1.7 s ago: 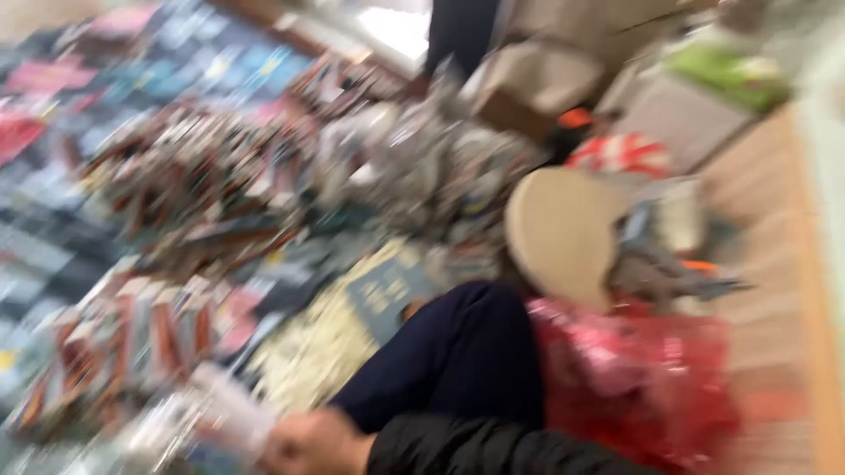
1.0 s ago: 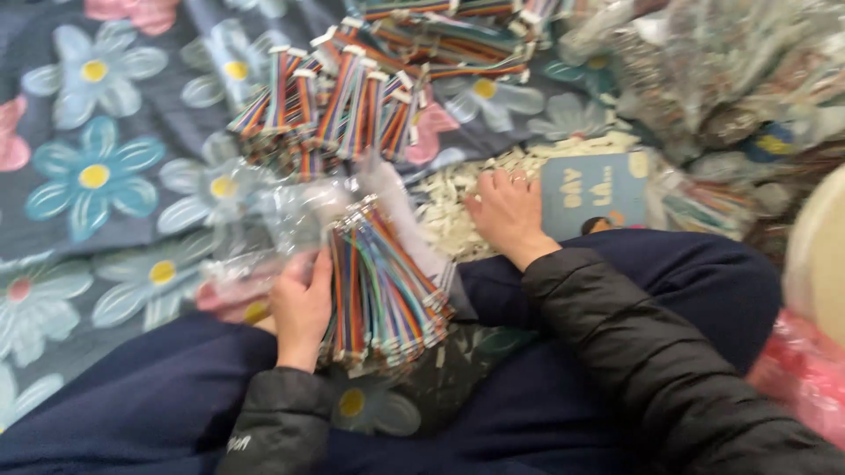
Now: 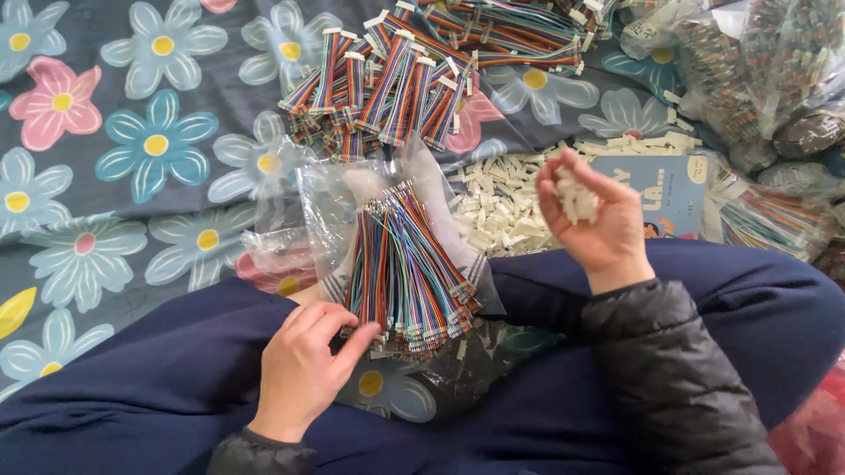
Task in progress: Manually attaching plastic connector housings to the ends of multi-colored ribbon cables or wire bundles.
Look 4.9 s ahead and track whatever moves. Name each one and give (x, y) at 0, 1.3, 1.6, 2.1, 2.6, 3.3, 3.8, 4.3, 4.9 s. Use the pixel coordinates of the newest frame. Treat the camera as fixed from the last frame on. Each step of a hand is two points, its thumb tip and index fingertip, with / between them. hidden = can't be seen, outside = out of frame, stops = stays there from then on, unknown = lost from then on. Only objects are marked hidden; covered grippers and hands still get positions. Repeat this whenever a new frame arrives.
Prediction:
handful of white connector housings: (576, 198) (454, 336) (447, 333) (437, 327) (439, 337) (471, 328) (460, 311) (456, 311) (461, 332)
rainbow ribbon cable: hidden (373, 269) (352, 281) (357, 268) (353, 293) (396, 361) (387, 381) (376, 358) (373, 358)
white connector housing: hidden hidden hidden hidden hidden hidden hidden (431, 283) (435, 336)
left hand: (366, 329)/(352, 327) (390, 314)/(415, 292) (398, 320)/(413, 303) (390, 307)/(406, 307) (321, 251)/(347, 251) (419, 326)/(433, 331) (418, 325)/(429, 332) (405, 322)/(416, 328) (406, 325)/(419, 332)
right hand: (580, 167)/(565, 150) (424, 326)/(429, 345) (406, 336)/(425, 352) (404, 340)/(402, 351) (405, 351)/(399, 363) (432, 295)/(423, 314) (422, 294)/(415, 311) (442, 282)/(403, 272) (428, 308)/(416, 305)

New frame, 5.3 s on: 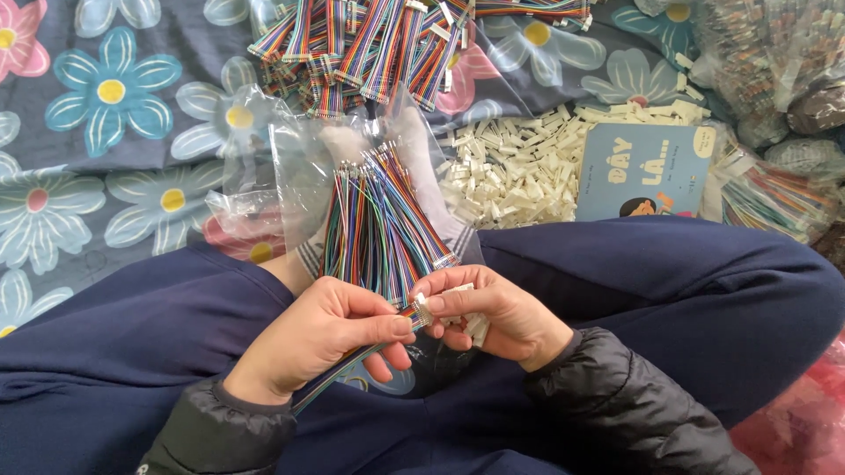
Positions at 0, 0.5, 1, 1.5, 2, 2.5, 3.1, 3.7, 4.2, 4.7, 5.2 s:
handful of white connector housings: (473, 321) (470, 306) (462, 298) (459, 299) (459, 301) (461, 298) (458, 301) (461, 294) (488, 256) (466, 252) (459, 261)
rainbow ribbon cable: (354, 359) (346, 359) (346, 361) (353, 354) (350, 360) (355, 349) (355, 344) (351, 330) (213, 288) (234, 246) (234, 246)
white connector housing: (421, 303) (421, 309) (418, 310) (417, 313) (419, 313) (419, 303) (418, 307) (417, 294) (218, 211) (193, 225) (193, 225)
left hand: (402, 329)/(408, 342) (407, 334)/(403, 347) (399, 337)/(400, 348) (397, 341)/(400, 350) (401, 335)/(404, 343) (401, 327)/(411, 342) (391, 326)/(403, 349) (401, 316)/(399, 338) (237, 248)/(233, 228) (408, 269)/(407, 253) (438, 296)/(411, 292)
right hand: (433, 305)/(421, 298) (432, 315)/(423, 300) (429, 316)/(426, 312) (424, 318)/(426, 317) (422, 321)/(425, 317) (421, 312)/(422, 307) (416, 313)/(415, 306) (421, 300)/(417, 294) (462, 260)/(464, 259) (446, 255)/(448, 248) (438, 269)/(436, 275)

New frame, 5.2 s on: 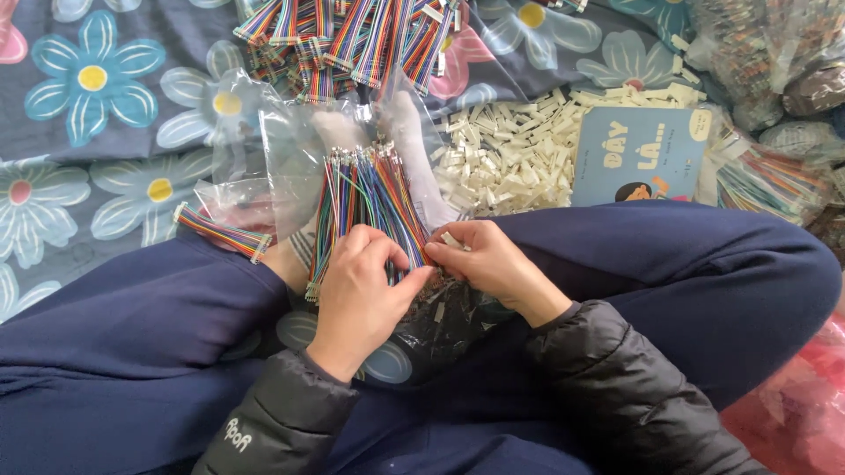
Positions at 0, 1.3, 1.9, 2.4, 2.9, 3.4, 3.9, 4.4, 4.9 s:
handful of white connector housings: (452, 241) hidden hidden hidden hidden hidden hidden hidden (450, 271)
rainbow ribbon cable: hidden (390, 233) (383, 238) (349, 244) (373, 300) (397, 234) (378, 230) (379, 214) (367, 187)
left hand: (430, 276)/(403, 273) (391, 259)/(391, 286) (384, 288)/(420, 274) (372, 266)/(391, 258) (313, 222)/(345, 215) (315, 221)/(358, 211) (341, 224)/(373, 196) (313, 197)/(340, 166) (406, 260)/(421, 243)
right hand: (431, 250)/(428, 257) (428, 241)/(421, 249) (413, 297)/(429, 312) (401, 314)/(410, 327) (426, 375)/(422, 383) (407, 279)/(417, 296) (412, 304)/(418, 313) (415, 276)/(419, 290) (414, 278)/(404, 274)

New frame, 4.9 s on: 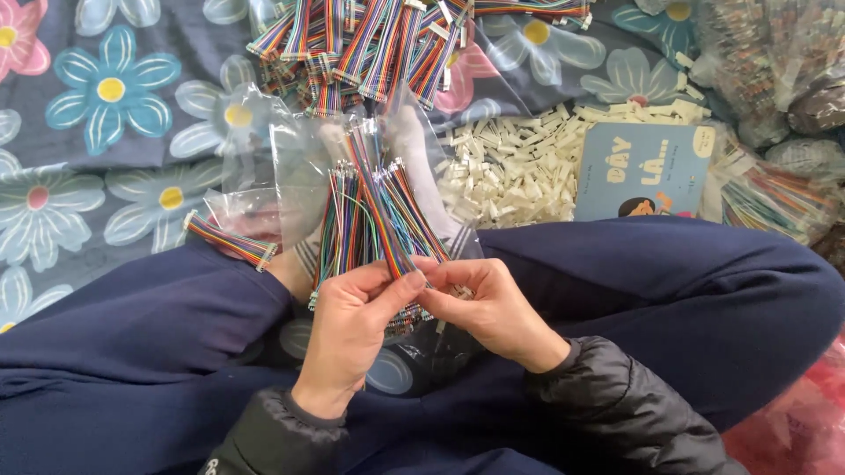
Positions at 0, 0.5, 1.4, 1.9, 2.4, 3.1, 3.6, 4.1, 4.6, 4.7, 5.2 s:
handful of white connector housings: (459, 292) (457, 301) hidden hidden hidden hidden (472, 300) (469, 315) (469, 298) (480, 295) (482, 299)
rainbow ribbon cable: (379, 208) (360, 241) (394, 352) (403, 365) (407, 371) (407, 332) (376, 352) (390, 361) (374, 362) (365, 370) (359, 361)
left hand: (416, 281)/(431, 264) (360, 231)/(380, 227) (426, 302)/(436, 314) (429, 312)/(443, 318) (431, 313)/(446, 321) (429, 302)/(438, 309) (407, 298)/(421, 307) (422, 324)/(432, 331) (418, 337)/(428, 344) (417, 347)/(421, 361) (414, 338)/(413, 356)
right hand: (424, 298)/(414, 293) (419, 315)/(427, 324) (437, 281)/(417, 285) (440, 281)/(429, 296) (435, 283)/(429, 296) (436, 274)/(423, 276) (470, 276)/(423, 256) (440, 294)/(430, 281) (443, 314)/(431, 310) (453, 314)/(441, 309) (455, 322)/(438, 313)

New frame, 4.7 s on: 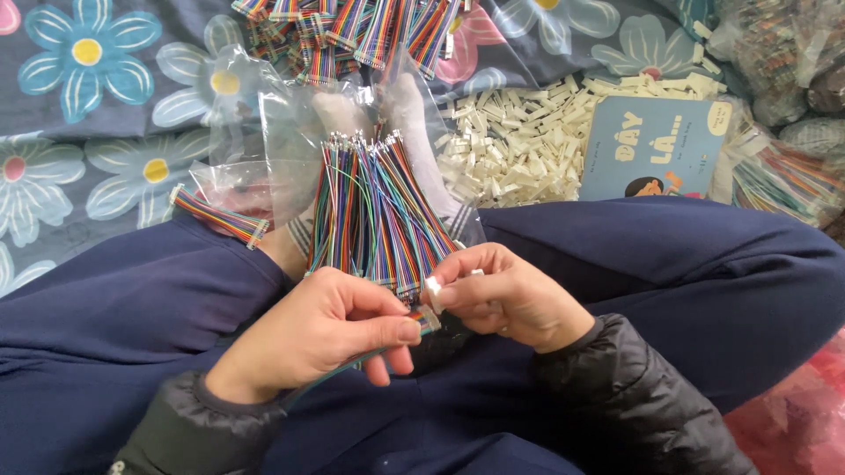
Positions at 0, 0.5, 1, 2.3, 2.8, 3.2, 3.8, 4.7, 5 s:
handful of white connector housings: (478, 280) (479, 285) (477, 286) (464, 287) (453, 284) (451, 288) (457, 279) stops
rainbow ribbon cable: (354, 359) (348, 349) (344, 348) (336, 351) (348, 335) (352, 329) (351, 321) (343, 322) (335, 323)
white connector housing: (433, 286) (430, 300) (426, 304) (415, 303) (407, 290) (408, 292) (411, 281) stops
left hand: (409, 336)/(413, 349) (407, 325)/(406, 344) (403, 324)/(402, 344) (397, 323)/(395, 341) (392, 312)/(398, 336) (383, 318)/(389, 350) (392, 306)/(395, 331) (388, 300)/(382, 320) (391, 300)/(375, 315)
right hand: (448, 300)/(436, 294) (450, 308)/(432, 299) (446, 309)/(429, 299) (430, 309)/(421, 306) (413, 302)/(412, 294) (406, 305)/(408, 295) (416, 293)/(415, 287) (425, 291)/(418, 285) (425, 291)/(419, 285)

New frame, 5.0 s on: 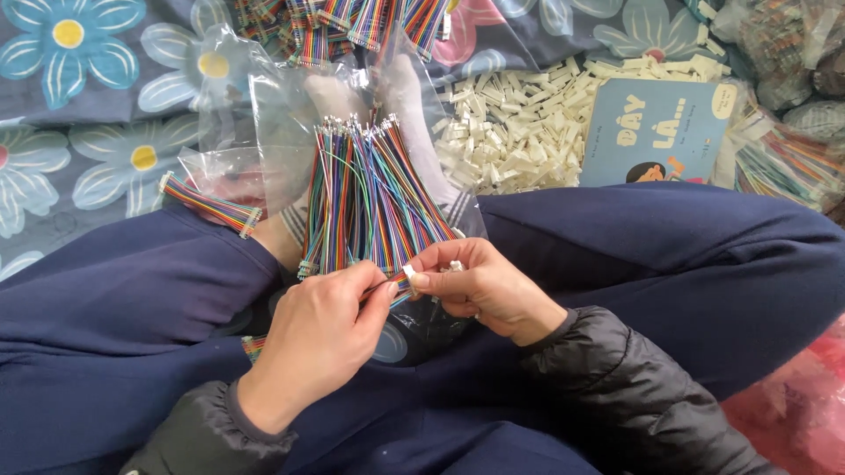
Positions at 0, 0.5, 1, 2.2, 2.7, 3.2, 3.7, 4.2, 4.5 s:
rainbow ribbon cable: (330, 314) (337, 316) (349, 305) (324, 302) (213, 241) (200, 208) stops
white connector housing: (408, 273) (407, 272) (405, 270) (405, 265) (180, 148) (155, 170) stops
left hand: (387, 290)/(371, 305) (387, 295)/(377, 310) (388, 296)/(385, 312) (382, 284)/(365, 293) (219, 204)/(207, 165) (350, 226)/(353, 210) (413, 243)/(438, 237) (415, 271)/(432, 280) (407, 249)/(422, 266)
right hand: (421, 281)/(415, 275) (420, 281)/(415, 274) (417, 278)/(413, 275) (417, 273)/(413, 271) (469, 220)/(468, 223) (434, 255)/(464, 243) (442, 253)/(448, 272) (426, 276)/(438, 301) (416, 291)/(431, 313)

